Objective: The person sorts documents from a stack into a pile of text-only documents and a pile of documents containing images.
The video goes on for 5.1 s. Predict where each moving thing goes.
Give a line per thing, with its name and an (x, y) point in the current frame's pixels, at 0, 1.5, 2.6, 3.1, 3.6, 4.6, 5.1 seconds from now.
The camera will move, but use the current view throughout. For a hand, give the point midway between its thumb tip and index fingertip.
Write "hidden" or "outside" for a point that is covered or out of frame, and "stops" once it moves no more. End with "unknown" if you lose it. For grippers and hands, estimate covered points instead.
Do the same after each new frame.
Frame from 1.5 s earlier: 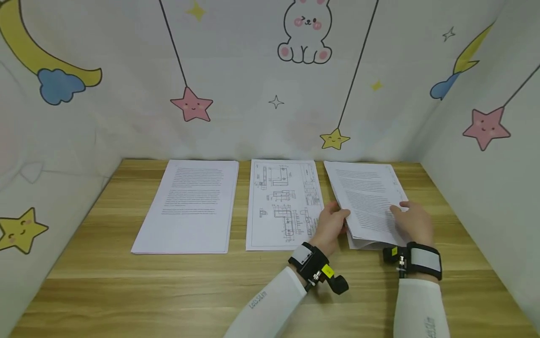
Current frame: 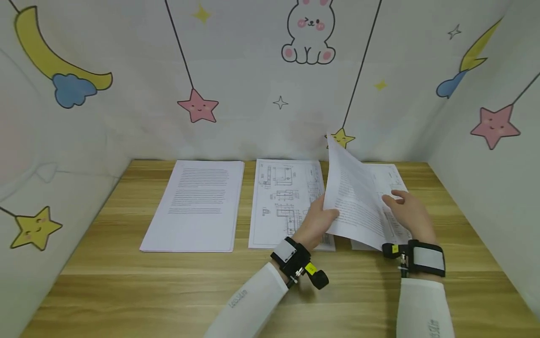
printed text sheet: (354, 199) (264, 194) (211, 202) (204, 202) (198, 203) stops
left hand: (332, 201) (232, 191) (180, 210) (170, 210) (162, 215) (151, 213) (155, 205)
right hand: (381, 193) (291, 176) (244, 189) (230, 197) (223, 198) (226, 208) (240, 200)

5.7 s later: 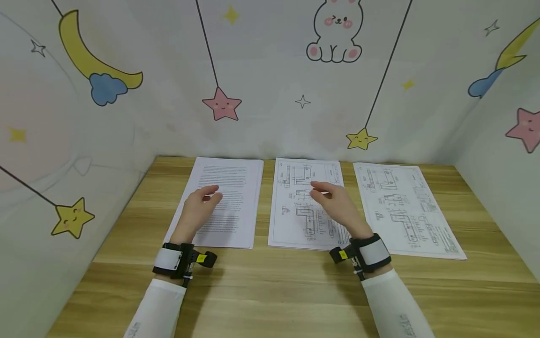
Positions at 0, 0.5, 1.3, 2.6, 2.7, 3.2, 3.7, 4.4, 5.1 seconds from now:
technical drawing sheet: (402, 207) (402, 207) (402, 207) (402, 207) (402, 207) (402, 207) (397, 204) (386, 204) (376, 201)
left hand: (215, 190) (239, 186) (309, 193) (366, 214) (367, 214) (363, 209) (362, 208) (361, 213) (345, 204)
right hand: (305, 187) (351, 180) (393, 184) (420, 208) (419, 208) (421, 208) (414, 206) (404, 205) (403, 196)

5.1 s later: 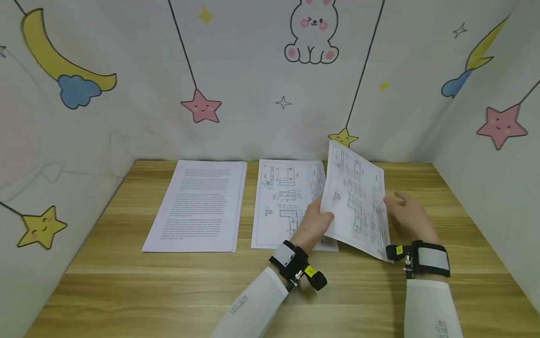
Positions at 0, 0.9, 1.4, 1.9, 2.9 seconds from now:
technical drawing sheet: (354, 200) (313, 192) (300, 193) (294, 197) hidden
left hand: (327, 204) (282, 191) (264, 197) (257, 204) unknown
right hand: (383, 194) (336, 181) (327, 181) (319, 188) unknown

